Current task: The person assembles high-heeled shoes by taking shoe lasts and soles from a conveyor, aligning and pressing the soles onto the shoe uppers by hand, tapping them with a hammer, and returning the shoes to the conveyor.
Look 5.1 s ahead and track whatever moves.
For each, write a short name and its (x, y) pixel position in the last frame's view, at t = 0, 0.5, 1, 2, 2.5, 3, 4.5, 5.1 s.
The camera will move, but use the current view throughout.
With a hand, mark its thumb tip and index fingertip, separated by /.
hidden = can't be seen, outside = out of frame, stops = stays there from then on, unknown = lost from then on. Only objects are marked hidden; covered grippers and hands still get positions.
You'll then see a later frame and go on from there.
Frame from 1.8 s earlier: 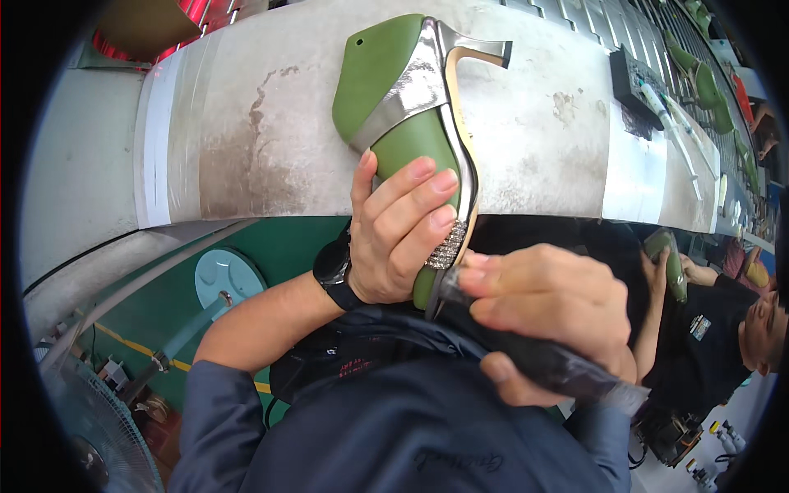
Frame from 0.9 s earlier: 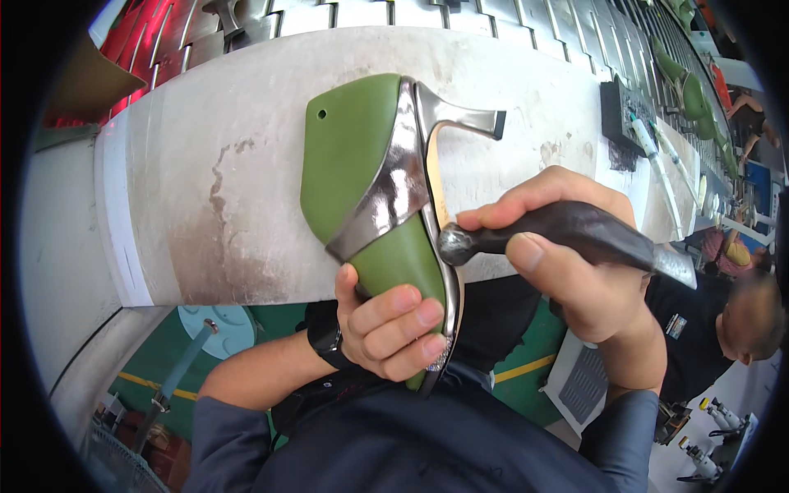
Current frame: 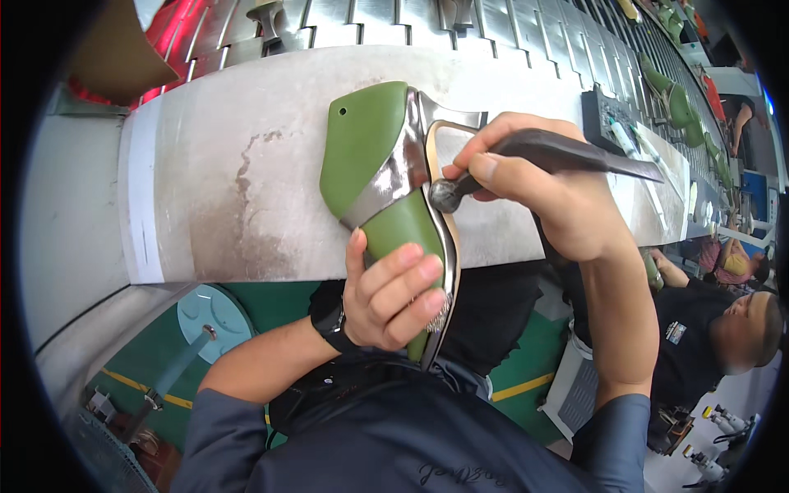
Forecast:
silver high-heeled shoe on green last: (392, 207) (403, 203) (389, 205) (576, 8) stops
black cobbler's hammer: (542, 154) (555, 309) (548, 321) (537, 143) stops
silver shoe upper on green last: hidden hidden hidden outside outside outside outside (235, 191)
tan sole with silver heel: hidden hidden hidden outside outside outside (502, 19) (494, 134)
left hand: (444, 300)/(435, 290) (458, 295)/(440, 273) (448, 290)/(434, 261) (348, 236)/(347, 213) (329, 232)/(320, 207) (473, 6)/outside outside (220, 275)/(180, 221)
right hand: (477, 158)/(468, 163) (517, 316)/(511, 280) (488, 330)/(501, 288) (583, 28)/(579, 22) (499, 120)/(529, 78) (522, 147)/(534, 116) (503, 59)/(505, 43) (473, 187)/(502, 136)

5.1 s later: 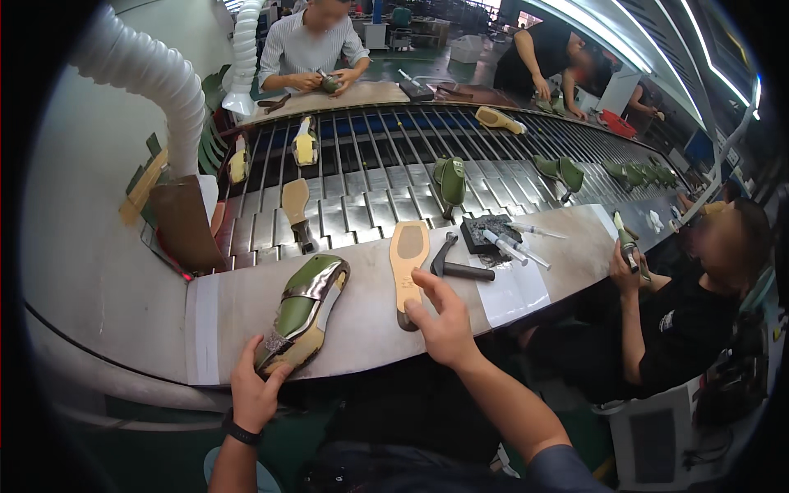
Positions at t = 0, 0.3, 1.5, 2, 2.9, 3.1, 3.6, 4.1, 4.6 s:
silver shoe upper on green last: (303, 311) (282, 319) (308, 300) (311, 303) (269, 302) (275, 306) (274, 299) (223, 324) (276, 317)
tan sole with silver heel: (408, 269) (409, 263) (412, 365) (361, 361) (307, 353) (311, 359) (302, 359) (276, 379) (317, 324)
left hand: (286, 365)/(263, 333) (258, 342)/(234, 307) (291, 257)/(299, 219) (293, 265)/(334, 239) (310, 368)/(331, 273) (299, 330)/(330, 267) (267, 307)/(338, 273) (266, 329)/(290, 316) (249, 221)/(320, 218)
right hand: (409, 296)/(418, 270) (390, 282)/(391, 297) (412, 374)/(402, 374) (364, 386)/(350, 379) (342, 378)/(329, 377) (340, 380)/(328, 381) (344, 371)/(331, 375) (303, 401)/(318, 419) (339, 318)/(321, 325)

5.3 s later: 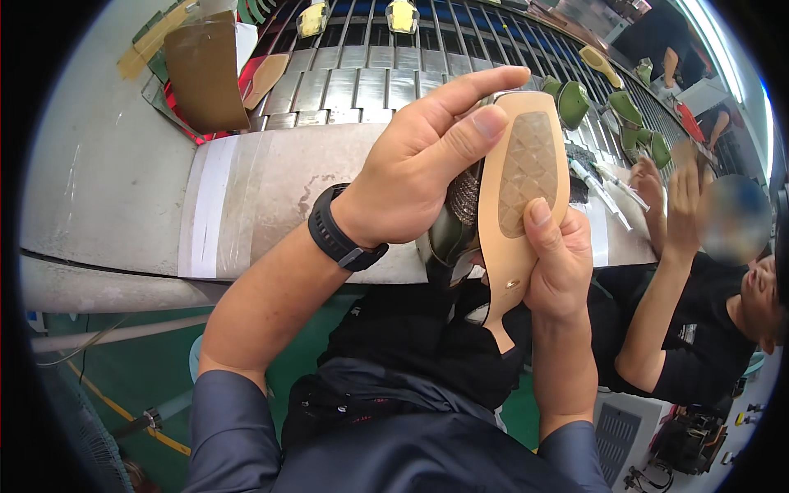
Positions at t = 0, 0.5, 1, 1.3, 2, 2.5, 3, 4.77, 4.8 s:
silver shoe upper on green last: (456, 216) (414, 232) (367, 229) (359, 224) (400, 200) (417, 168) (442, 181) (380, 237) (381, 237)
tan sole with silver heel: (518, 216) (480, 238) (324, 275) (306, 267) (450, 176) (382, 176) (441, 206) (402, 258) (403, 258)
left hand: (495, 103)/(523, 78) (446, 123)/(481, 102) (298, 148)/(332, 160) (296, 158)/(310, 163) (434, 46)/(460, 34) (370, 48)/(410, 24) (487, 81)/(515, 69) (364, 151)/(430, 177) (366, 152)/(430, 177)
right hand: (535, 201)/(494, 200) (494, 236)/(465, 243) (358, 288)/(381, 305) (345, 282)/(371, 303) (475, 171)/(444, 195) (395, 195)/(393, 229) (488, 137)/(494, 99) (434, 229)/(418, 189) (434, 227)/(417, 189)

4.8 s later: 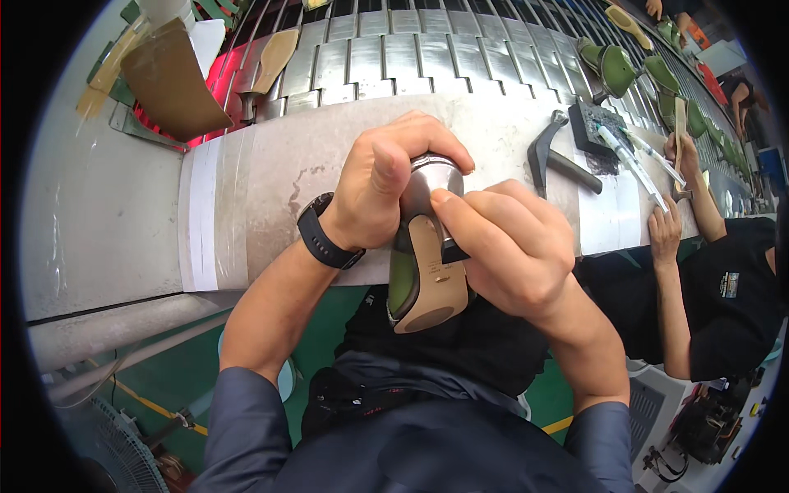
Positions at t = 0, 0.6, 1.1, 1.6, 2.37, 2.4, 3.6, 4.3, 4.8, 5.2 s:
silver shoe upper on green last: (407, 253) (421, 227) (432, 236) (432, 236) (428, 233) (429, 233) (394, 204) (392, 225) stops
tan sole with silver heel: (435, 274) (465, 240) (477, 231) (476, 238) (468, 240) (469, 240) (405, 239) (415, 255) stops
left hand: (373, 158)/(461, 164) (462, 91)/(471, 112) (470, 75)/(477, 108) (472, 91)/(472, 116) (472, 93)/(468, 117) (472, 93)/(469, 117) (398, 272)/(375, 206) (392, 269)/(387, 197) (387, 258)/(392, 196) (392, 254)/(396, 197)
right hand: (470, 227)/(448, 187) (451, 139)/(487, 153) (460, 135)/(507, 146) (459, 166)/(464, 157) (455, 187)/(461, 170) (454, 191)/(457, 171) (413, 241)/(407, 178) (436, 253)/(449, 234) (436, 245)/(450, 236) (436, 241)/(450, 230)

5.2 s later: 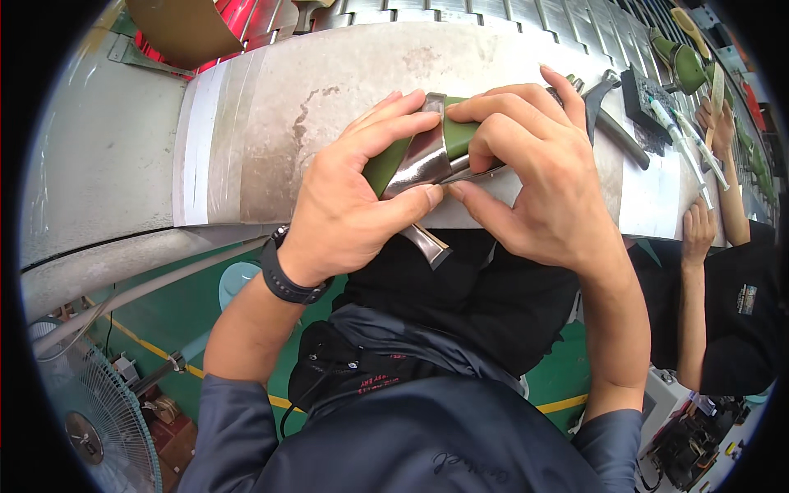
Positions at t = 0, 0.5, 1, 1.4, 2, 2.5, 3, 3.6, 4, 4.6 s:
black cobbler's hammer: (604, 115) (604, 115) (604, 115) (590, 121) (647, 119) (638, 94) (620, 172) (572, 226) (505, 268) (661, 170)
silver shoe upper on green last: (428, 148) (428, 143) (464, 134) (483, 123) (488, 117) (499, 118) (506, 126) (473, 137) (480, 138) (499, 137)
tan sole with silver heel: (446, 185) (450, 176) (482, 159) (520, 142) (510, 141) (530, 126) (527, 134) (494, 160) (492, 164) (519, 147)
left hand: (421, 187)/(435, 121) (430, 181)/(434, 117) (459, 166)/(472, 91) (483, 159)/(489, 63) (522, 117)/(508, 72) (527, 137)/(514, 70) (525, 84)/(507, 76) (489, 84)/(489, 71) (478, 104)/(481, 89) (512, 166)/(505, 79)
right hand: (477, 178)/(500, 164) (478, 173)/(492, 145) (490, 162)/(487, 87) (611, 137)/(599, 93) (625, 87)/(595, 78) (600, 99)/(574, 78) (562, 168)/(563, 124) (520, 204)/(550, 161) (460, 254)/(472, 204) (658, 158)/(630, 124)

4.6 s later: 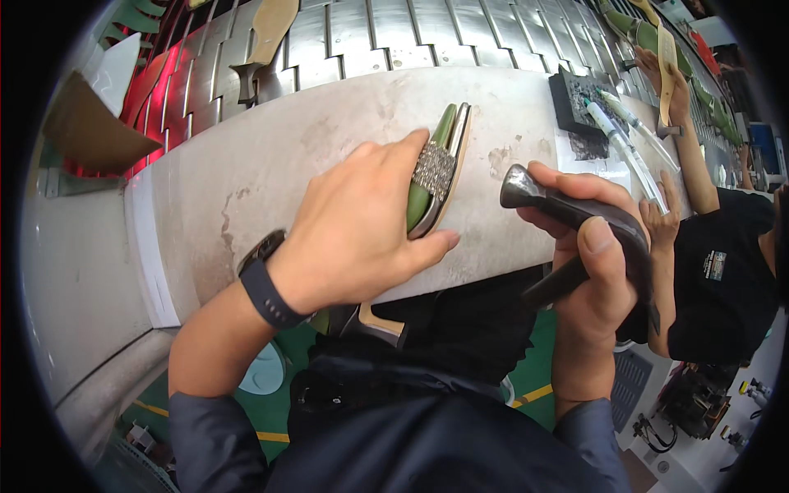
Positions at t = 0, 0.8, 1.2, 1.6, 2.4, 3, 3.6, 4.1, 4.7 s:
black cobbler's hammer: (592, 228) (553, 191) outside outside (448, 368) (422, 418) (430, 279) (368, 198) (396, 253)
silver shoe upper on green last: (419, 203) (223, 198) (344, 278) (304, 344) (314, 272) (324, 262) (327, 256) (344, 252) (324, 259)
tan sole with silver heel: (441, 210) (325, 186) (488, 286) (422, 425) (365, 272) (376, 262) (381, 257) (401, 266) (370, 249)
left hand: (437, 230)/(418, 134) (415, 286)/outside (516, 307)/(571, 153) (457, 378)/(464, 389) (385, 331)/(346, 333) (394, 326)/(350, 335) (378, 351)/(371, 350) (393, 357)/(381, 363) (389, 318)/(357, 325)
right hand: (588, 216)/(557, 172) (522, 142)/(505, 136) outside/(560, 455) outside/(536, 446) (438, 364)/(422, 320) (391, 417)/(388, 382) (412, 301)/(393, 271) (373, 219)/(370, 190) (384, 241)/(383, 234)

